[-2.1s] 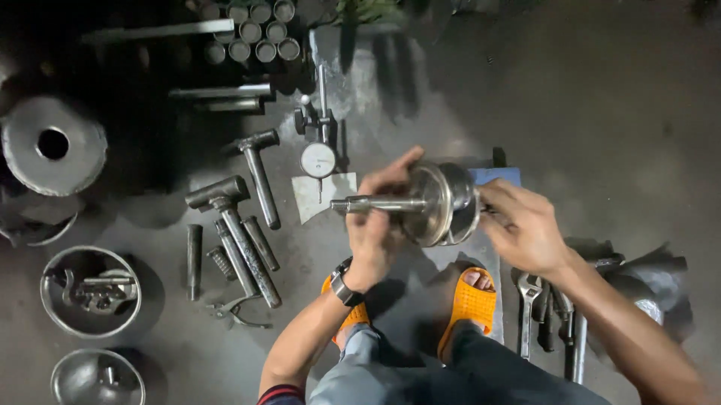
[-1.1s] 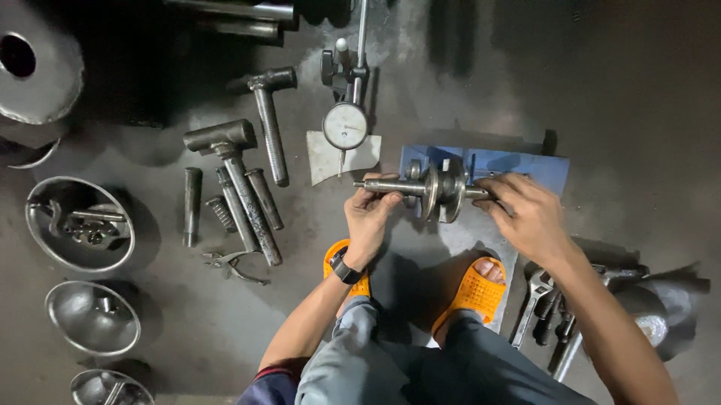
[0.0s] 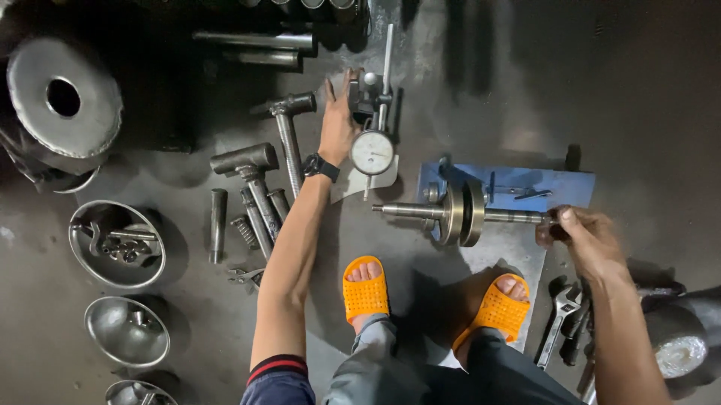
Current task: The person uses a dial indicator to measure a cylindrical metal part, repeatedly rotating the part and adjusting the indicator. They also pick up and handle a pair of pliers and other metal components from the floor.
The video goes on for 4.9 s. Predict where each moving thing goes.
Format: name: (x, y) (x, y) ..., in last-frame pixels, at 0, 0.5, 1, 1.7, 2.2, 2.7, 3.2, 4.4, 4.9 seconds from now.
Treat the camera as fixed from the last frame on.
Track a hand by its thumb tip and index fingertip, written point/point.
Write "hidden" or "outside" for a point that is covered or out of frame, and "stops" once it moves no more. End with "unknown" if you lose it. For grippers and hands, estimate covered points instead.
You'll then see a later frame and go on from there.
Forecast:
dial indicator on magnetic stand: (373, 130) (411, 133) (411, 134) (413, 135) stops
left hand: (353, 115)/(356, 72) (399, 120)/(385, 70) (390, 124)/(386, 72) (390, 126)/(385, 73) (388, 128)/(385, 73) (389, 126)/(386, 72) (390, 125)/(386, 73) (388, 129)/(386, 72) (381, 174)/(379, 163)
right hand: (564, 209)/(545, 240) (542, 236)/(543, 216) (545, 232)/(544, 218) (541, 235)/(542, 215) (545, 228)/(545, 218) (544, 223)/(544, 220) (554, 217)/(554, 217) (550, 229)/(542, 210) (543, 223)/(544, 218)

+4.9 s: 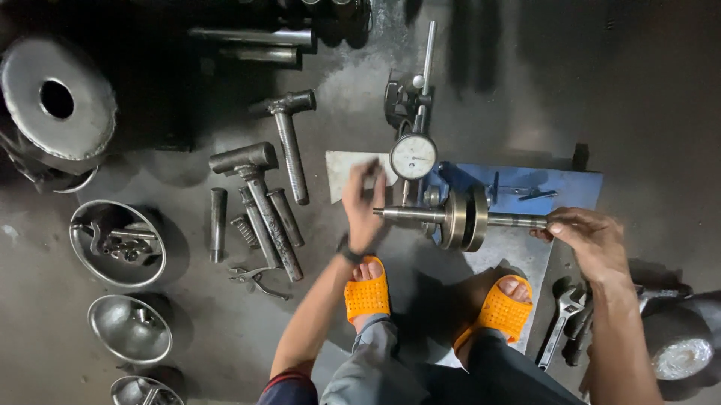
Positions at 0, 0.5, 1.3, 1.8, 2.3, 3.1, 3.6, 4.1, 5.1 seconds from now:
steel crankshaft with connecting rod: (465, 218) (476, 248) outside outside outside (532, 286) (488, 259) (475, 235) (470, 227)
left hand: (381, 174)/(379, 164) (422, 247)/(421, 252) outside unknown
right hand: (548, 224)/(549, 220) (565, 255)/(566, 250) outside/(695, 294) outside outside (584, 305)/(590, 286) (537, 267)/(537, 254) (514, 244)/(512, 234) (561, 240)/(556, 236)

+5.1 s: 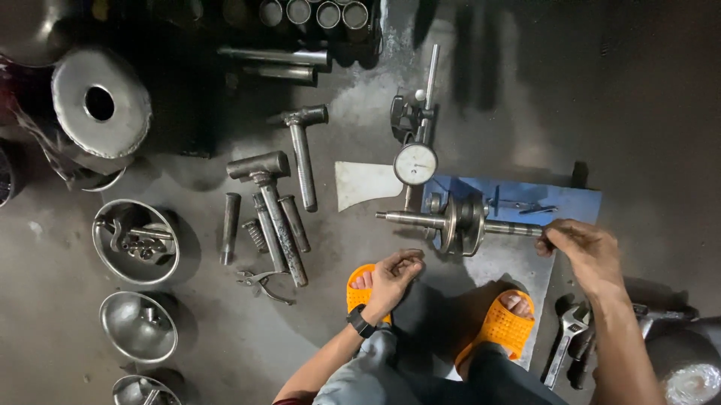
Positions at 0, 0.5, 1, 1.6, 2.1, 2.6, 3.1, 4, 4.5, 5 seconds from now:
steel crankshaft with connecting rod: (463, 224) (464, 225) (463, 225) (463, 224) (463, 224) (465, 235) (537, 339) outside outside (689, 368)
left hand: (421, 267)/(423, 254) (417, 263)/(421, 252) (417, 262)/(421, 251) (417, 261)/(421, 252) (416, 254)/(419, 244) (412, 237)/(408, 249) (474, 265)/(505, 273) (383, 122)/(391, 134) (564, 255)/(558, 248) (634, 365)/(629, 358)
right hand: (548, 235)/(544, 232) (543, 247)/(546, 226) (553, 230)/(548, 230) (551, 240)/(545, 226) (554, 243)/(547, 216) (551, 247)/(552, 240) (598, 285)/(493, 259) outside outside outside

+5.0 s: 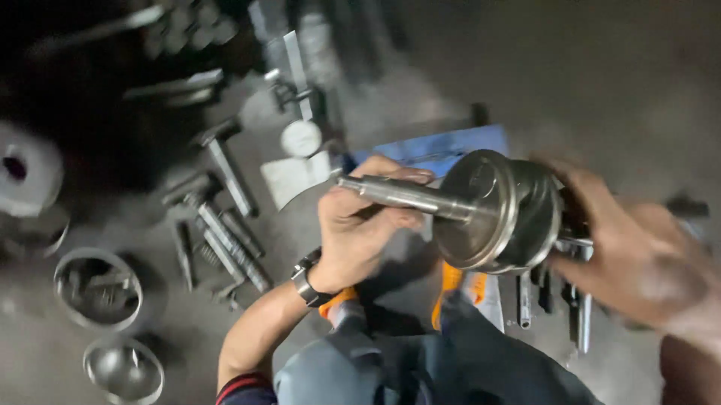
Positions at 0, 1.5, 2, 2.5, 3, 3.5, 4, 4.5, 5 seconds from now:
steel crankshaft with connecting rod: (496, 213) (362, 182) (373, 185) (374, 186) (375, 187) (376, 187) (376, 187) (377, 187) (368, 184)
left hand: (414, 211)/(420, 210) (320, 206)/(318, 201) (346, 240)/(349, 230) (342, 238)/(347, 227) (342, 236)/(347, 226) (343, 235)/(347, 225) (344, 235)/(348, 225) (343, 232)/(347, 223) (324, 202)/(326, 205)
right hand: (550, 259)/(548, 160) (417, 171)/(418, 141) (437, 169)/(435, 173) (440, 185)/(437, 163) (451, 165)/(445, 174) (445, 182)/(442, 168) (449, 167)/(447, 167) (445, 185)/(442, 167) (442, 170)/(440, 171)

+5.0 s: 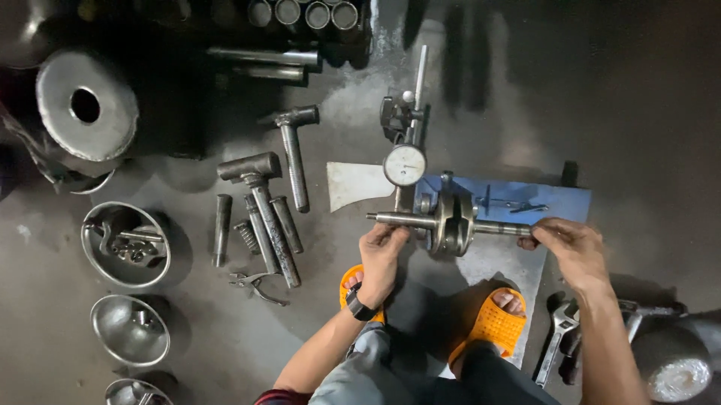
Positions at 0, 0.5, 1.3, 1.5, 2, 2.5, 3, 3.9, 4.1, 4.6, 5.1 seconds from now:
steel crankshaft with connecting rod: (453, 223) (457, 241) (713, 333) outside outside (695, 360) (463, 253) (449, 225) stops
left hand: (404, 231)/(406, 235) (402, 242)/(403, 254) (574, 270)/(585, 251) (422, 138)/(428, 148) (360, 145)/(361, 162) (617, 355)/(602, 340) (403, 257)/(405, 261) (404, 227)/(403, 226) (399, 234)/(393, 208) (411, 270)/(414, 257) (407, 263)/(411, 251)
right hand: (535, 231)/(531, 229) (541, 262)/(544, 255) outside outside outside outside (511, 264)/(513, 249) (487, 235)/(484, 222) (502, 248)/(508, 203) (530, 235)/(526, 238) (526, 251)/(530, 229)

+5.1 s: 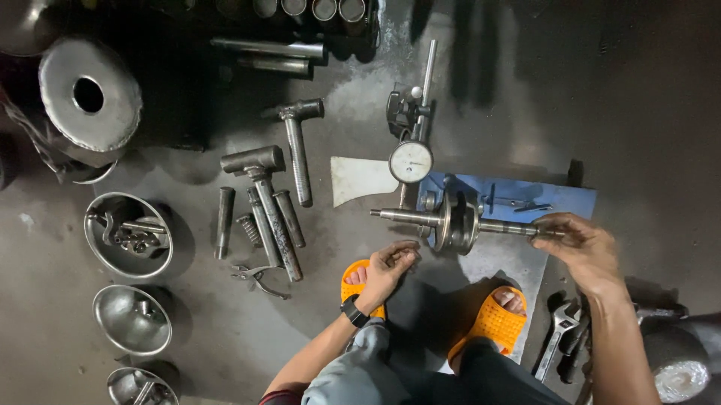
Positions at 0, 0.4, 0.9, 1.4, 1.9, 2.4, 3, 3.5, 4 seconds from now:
left hand: (414, 258)/(418, 245) (415, 258)/(419, 246) (413, 258)/(418, 246) (375, 175)/(367, 155) (388, 130)/(392, 79) (390, 130)/(390, 80) (386, 132)/(390, 80) (397, 129)/(389, 80) (400, 128)/(390, 81)
right hand: (534, 247)/(538, 226) (543, 232)/(535, 237) (550, 230)/(543, 229) (538, 247)/(537, 215) (541, 240)/(537, 225) (541, 235)/(537, 233) (538, 243)/(538, 227) (531, 247)/(539, 224) (550, 226)/(533, 238)

